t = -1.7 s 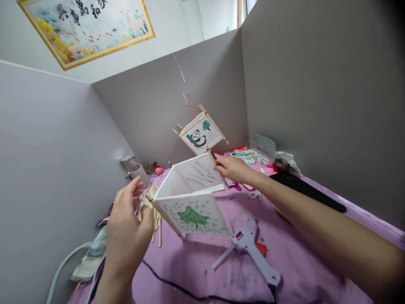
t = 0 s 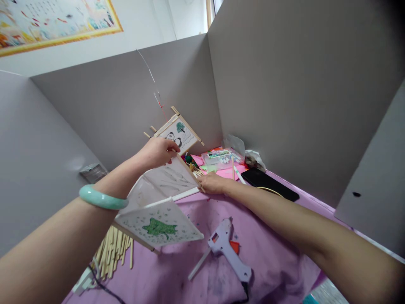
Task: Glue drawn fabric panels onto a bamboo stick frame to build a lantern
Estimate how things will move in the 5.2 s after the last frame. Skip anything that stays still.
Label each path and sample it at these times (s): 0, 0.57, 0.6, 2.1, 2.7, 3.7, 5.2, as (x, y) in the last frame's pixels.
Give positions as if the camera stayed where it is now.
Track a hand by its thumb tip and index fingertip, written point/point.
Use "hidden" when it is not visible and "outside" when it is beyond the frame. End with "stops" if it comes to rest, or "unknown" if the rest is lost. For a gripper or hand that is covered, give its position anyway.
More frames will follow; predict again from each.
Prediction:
panda drawing fabric panel: (192, 184) (198, 173) (198, 172) (244, 178) (216, 182) (188, 189) (238, 180)

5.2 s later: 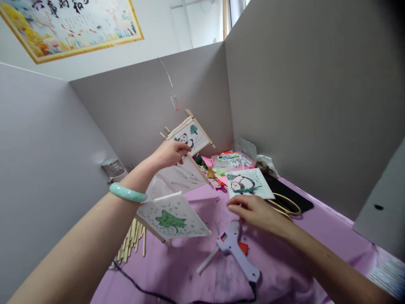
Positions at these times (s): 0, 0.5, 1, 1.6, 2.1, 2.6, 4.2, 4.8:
lantern frame with green leaf panel: (173, 201) (171, 199) (182, 194) (179, 201) stops
single bamboo stick: hidden hidden hidden hidden hidden hidden (136, 180) (156, 189)
left hand: (186, 153)/(192, 153) (181, 152)/(187, 153) (167, 157)/(172, 154) (159, 171)/(162, 168) (158, 171)/(159, 168) (158, 170)/(161, 171) (146, 198)/(147, 198) (152, 210)/(154, 217)
right hand: (231, 206)/(228, 208) (199, 224)/(203, 232) (194, 197)/(199, 200) (206, 196)/(207, 197) (201, 184)/(202, 185) (190, 177)/(197, 184) (184, 166)/(182, 167) (183, 166)/(183, 167)

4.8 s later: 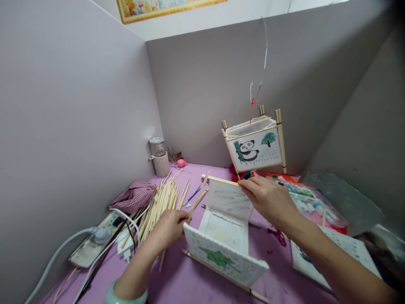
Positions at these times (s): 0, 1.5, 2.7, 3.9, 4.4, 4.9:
left hand: (187, 221)/(187, 231) (179, 233)/(182, 239) (182, 229)/(182, 238) (184, 226)/(187, 230) stops

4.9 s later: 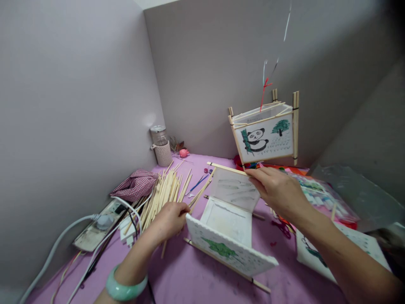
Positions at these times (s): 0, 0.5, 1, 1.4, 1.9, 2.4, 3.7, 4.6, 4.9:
lantern frame with green leaf panel: (230, 226) (229, 227) (230, 223) (229, 224) (229, 228) outside stops
single bamboo stick: (200, 193) (201, 194) (200, 190) (204, 201) stops
tied pair of bamboo sticks: (196, 201) (196, 201) (196, 201) (184, 195) (166, 186) hidden outside outside outside
left hand: (187, 214)/(190, 221) (188, 214)/(191, 218) (185, 198)/(187, 201) unknown
right hand: (252, 177)/(246, 171) (251, 178)/(246, 171) (261, 174)/(256, 164) (270, 179)/(264, 169) (300, 204)/(289, 189) outside outside outside outside

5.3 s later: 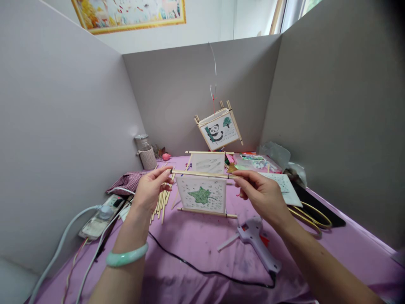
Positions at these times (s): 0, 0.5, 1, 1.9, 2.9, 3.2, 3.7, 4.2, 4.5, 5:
lantern frame with green leaf panel: (204, 183) (204, 183) (204, 183) (204, 182) (208, 187) (210, 192) stops
single bamboo stick: (187, 164) (187, 164) (187, 164) (187, 164) (187, 164) (187, 164) (187, 164) (180, 177) (181, 179) (180, 184)
tied pair of bamboo sticks: (201, 174) (200, 174) (190, 210) (174, 261) stops
left hand: (174, 171)/(174, 168) (173, 171)/(173, 168) (150, 203)/(152, 201) (182, 210)/(182, 209) (182, 213)/(184, 214) (183, 221)/(186, 220) (182, 223)/(184, 219) (174, 198)/(173, 201) (173, 199)/(173, 206) (170, 207)/(172, 214)
right hand: (236, 177)/(232, 175) (235, 178)/(231, 176) (253, 219)/(248, 208) (229, 210)/(228, 209) (213, 155)/(210, 155) (213, 155)/(210, 155) (211, 156)/(208, 156) (210, 156)/(208, 155) (209, 156)/(207, 156) (207, 159)/(206, 159)

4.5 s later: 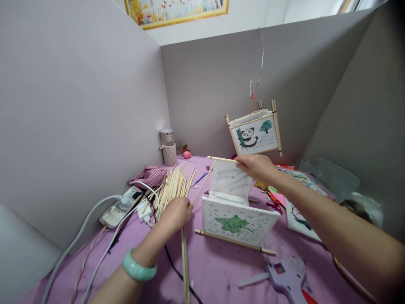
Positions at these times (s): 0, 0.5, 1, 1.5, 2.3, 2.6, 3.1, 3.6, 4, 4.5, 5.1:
lantern frame with green leaf panel: (233, 205) (231, 205) (231, 204) (230, 203) (223, 197) stops
single bamboo stick: (202, 185) (201, 191) (202, 192) (200, 193) (206, 184) stops
lavender hot glue gun: (290, 280) (290, 280) (290, 280) (290, 280) (290, 280) (284, 283) outside (255, 208) (241, 200) stops
left hand: (191, 205)/(189, 212) (187, 214)/(187, 221) (186, 215)/(188, 225) (188, 215)/(189, 217) (201, 221)/(196, 212) (207, 210)/(205, 207) (207, 209)/(207, 206) stops
right hand: (238, 164)/(235, 163) (236, 168)/(234, 167) (237, 169)/(234, 166) (238, 168)/(236, 164) (292, 283)/(294, 263) (301, 301)/(291, 264) outside/(309, 288) (242, 208)/(233, 235) (226, 199)/(222, 225) stops

